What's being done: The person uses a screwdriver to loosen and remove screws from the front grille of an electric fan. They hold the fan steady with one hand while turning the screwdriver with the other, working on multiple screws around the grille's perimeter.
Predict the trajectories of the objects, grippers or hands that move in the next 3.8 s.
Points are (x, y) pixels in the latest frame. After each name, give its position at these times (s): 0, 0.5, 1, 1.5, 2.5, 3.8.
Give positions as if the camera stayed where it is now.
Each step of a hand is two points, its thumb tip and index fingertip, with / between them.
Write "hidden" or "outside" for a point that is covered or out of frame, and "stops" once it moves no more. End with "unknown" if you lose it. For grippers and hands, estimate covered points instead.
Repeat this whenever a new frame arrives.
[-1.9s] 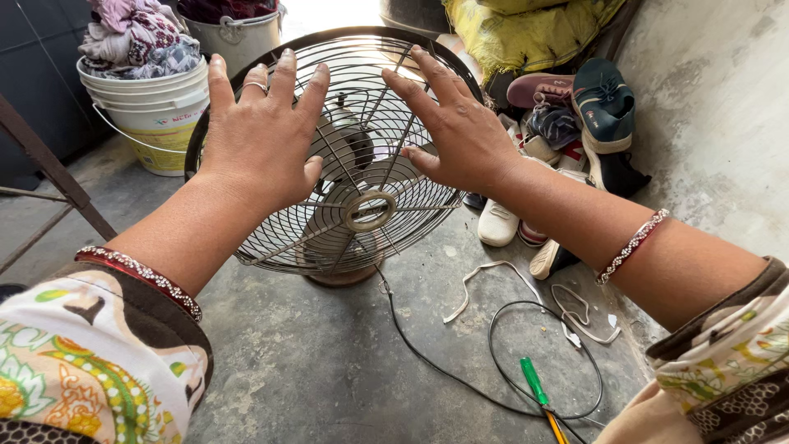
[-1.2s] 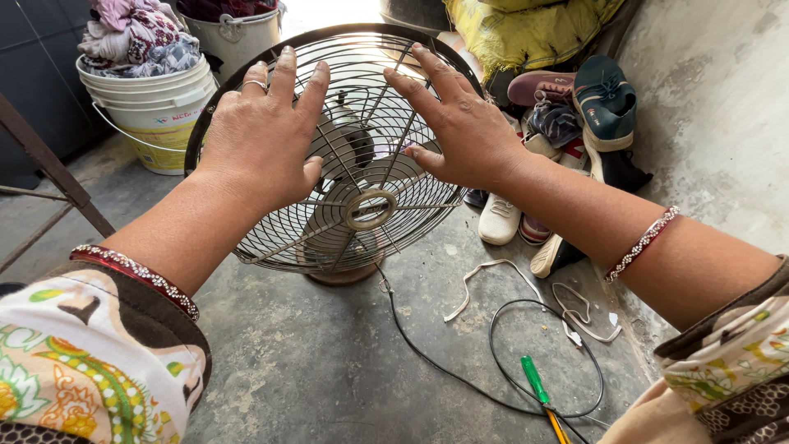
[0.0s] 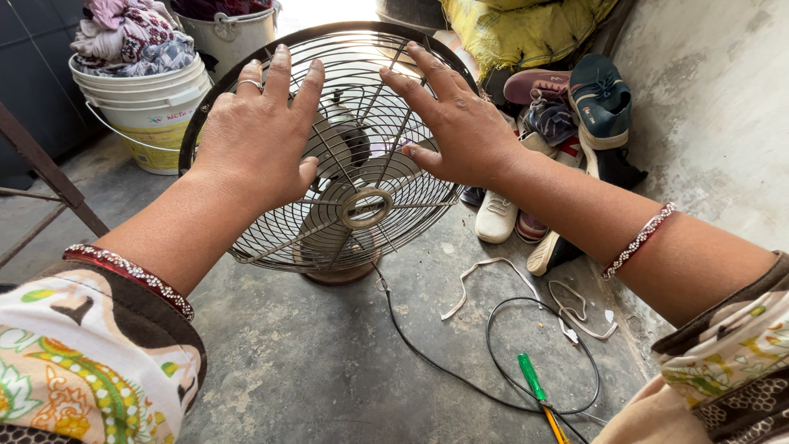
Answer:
long screwdriver with green handle and orange shaft: (539, 395) (539, 395) (539, 395) (539, 395) (562, 405) (537, 369)
small blue-handled screwdriver: hidden (625, 422) (625, 422) (625, 422) (616, 399) (605, 386)
left hand: (310, 166)/(310, 62) (313, 166)/(313, 61) (379, 185)/(412, 100) (500, 273)/(514, 214) (538, 379)/(542, 378) (520, 361)/(518, 355)
right hand: (407, 150)/(384, 72) (411, 151)/(387, 74) (516, 167)/(497, 89) (613, 280)/(589, 216) (617, 409)/(610, 393) (608, 396)/(599, 388)

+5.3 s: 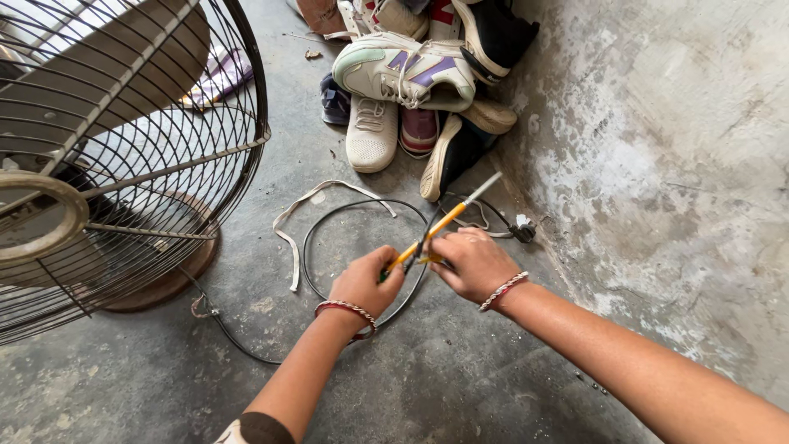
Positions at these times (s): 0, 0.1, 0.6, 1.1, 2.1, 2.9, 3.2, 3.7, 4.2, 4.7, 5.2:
electric table fan with wire grille: (111, 160) (111, 160) (111, 160) (111, 160) (111, 160) (111, 160) (111, 160) (7, 195) outside outside outside
small yellow-handled screwdriver: (434, 259) (439, 257) (473, 247) (464, 254) (443, 246) (327, 143) (145, 42) outside outside outside outside
long screwdriver with green handle and orange shaft: (425, 241) (425, 236) (423, 241) (380, 253) (433, 235) (329, 407) stops
small blue-handled screwdriver: (444, 263) (453, 261) (460, 256) (454, 260) hidden hidden hidden hidden hidden hidden hidden
left hand: (399, 267)/(393, 265) (401, 263)/(394, 262) (406, 256)/(401, 249) (369, 270)/(367, 269) (428, 288)/(424, 273) outside outside outside outside outside outside
right hand: (430, 269)/(428, 250) (440, 266)/(440, 254) (462, 254)/(461, 217) (468, 262)/(465, 256) (423, 248)/(424, 263) (306, 168)/(308, 172) (83, 65)/(121, 69) outside outside outside outside

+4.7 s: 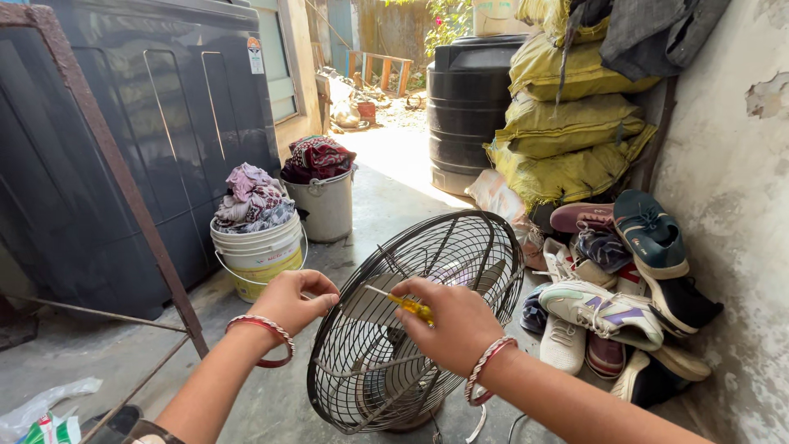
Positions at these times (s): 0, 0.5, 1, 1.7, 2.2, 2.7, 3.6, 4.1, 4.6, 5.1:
small yellow-handled screwdriver: (409, 306) (379, 323) (371, 319) (364, 317) (379, 324) (361, 314) (377, 320) (367, 315) (362, 320) (362, 323)
left hand: (332, 299)/(333, 297) (342, 302)/(348, 296) (337, 297)/(344, 289) stops
right hand: (398, 313)/(396, 296) (381, 331)/(369, 310) (372, 327)/(374, 316) (369, 333)/(375, 321) (369, 328)/(375, 317) (381, 337)/(368, 314) (369, 320)/(375, 319) (372, 318)/(372, 321) (366, 329)/(361, 320) (365, 330)/(360, 322)

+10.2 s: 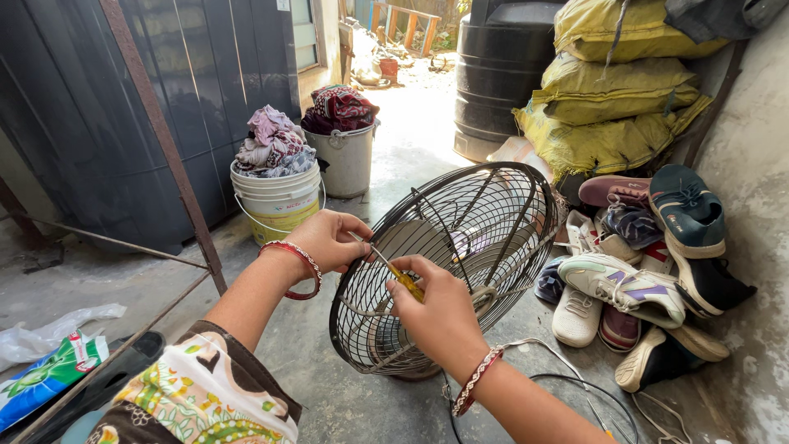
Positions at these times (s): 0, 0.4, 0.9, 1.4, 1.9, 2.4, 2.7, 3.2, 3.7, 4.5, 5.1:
small yellow-handled screwdriver: (403, 280) (388, 267) (388, 268) (400, 275) (390, 264) (403, 273) (408, 272) (405, 269) (405, 268) (404, 267) (397, 264)

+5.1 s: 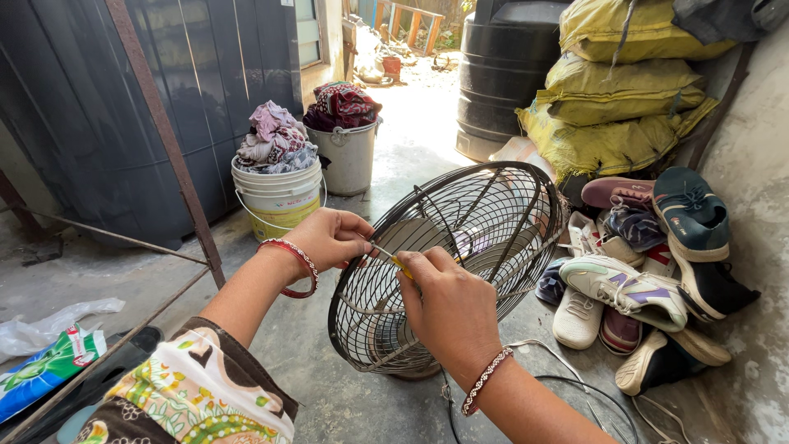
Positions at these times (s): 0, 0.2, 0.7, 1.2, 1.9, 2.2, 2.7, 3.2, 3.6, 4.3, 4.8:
right hand: (400, 274)/(400, 259) (400, 273)/(401, 259) (400, 275)/(404, 262) (397, 273)/(399, 256) (405, 267)/(407, 270) (404, 268)/(403, 273) (395, 278)/(395, 272) (392, 282)/(399, 276) (400, 286)/(402, 271) stops

